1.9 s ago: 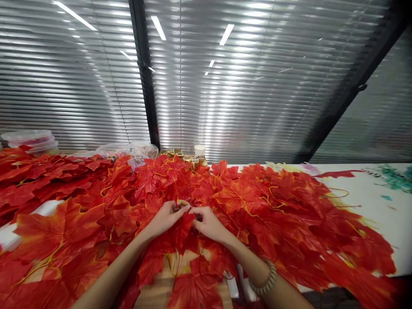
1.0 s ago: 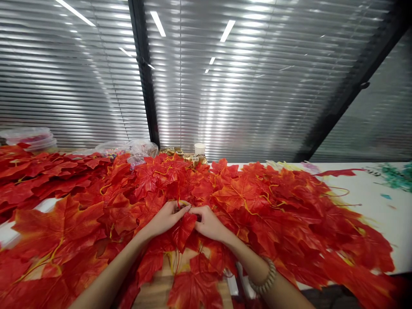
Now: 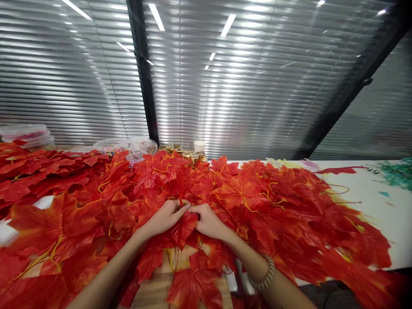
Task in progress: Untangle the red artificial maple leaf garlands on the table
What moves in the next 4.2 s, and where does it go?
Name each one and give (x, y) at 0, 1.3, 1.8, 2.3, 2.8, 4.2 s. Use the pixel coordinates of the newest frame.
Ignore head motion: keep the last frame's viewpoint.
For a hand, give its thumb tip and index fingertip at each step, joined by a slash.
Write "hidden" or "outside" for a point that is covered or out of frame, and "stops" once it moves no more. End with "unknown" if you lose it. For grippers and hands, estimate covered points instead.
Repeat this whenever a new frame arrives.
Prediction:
left hand: (190, 206)/(192, 215) (191, 206)/(191, 216) (190, 208)/(191, 217) (190, 203)/(194, 210) (186, 200)/(190, 199) (186, 200)/(188, 203)
right hand: (189, 220)/(188, 226) (189, 221)/(186, 226) (189, 222)/(188, 227) (190, 217)/(189, 224) (190, 210)/(186, 218) (186, 207)/(183, 213)

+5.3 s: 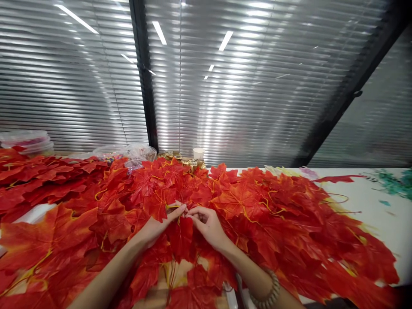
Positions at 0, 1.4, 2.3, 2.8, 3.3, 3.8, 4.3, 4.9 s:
left hand: (185, 207)/(185, 215) (179, 204)/(180, 201) (181, 205)/(179, 207) (184, 211)/(186, 212) (188, 214)/(190, 214) (185, 213)/(189, 213) (183, 216)/(185, 218) (183, 217)/(185, 220)
right hand: (188, 217)/(185, 220) (188, 215)/(182, 212) (188, 220)/(178, 216) (189, 216)/(181, 215) (190, 216)/(182, 209) (193, 216)/(182, 206) (192, 219)/(179, 208) (190, 218)/(178, 210)

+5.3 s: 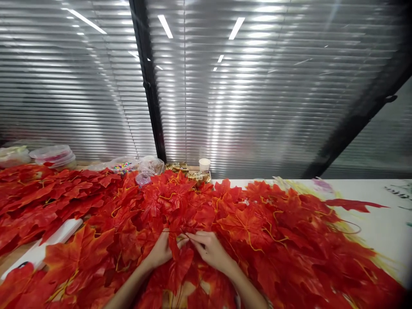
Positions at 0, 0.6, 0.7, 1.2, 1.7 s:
left hand: (189, 241)/(190, 245) (188, 235)/(191, 238) (188, 235)/(190, 239) (188, 237)/(185, 241) (182, 233)/(181, 236)
right hand: (193, 240)/(183, 235) (193, 237)/(186, 234) (193, 237)/(186, 235) (201, 226)/(198, 226) (198, 229)/(196, 230)

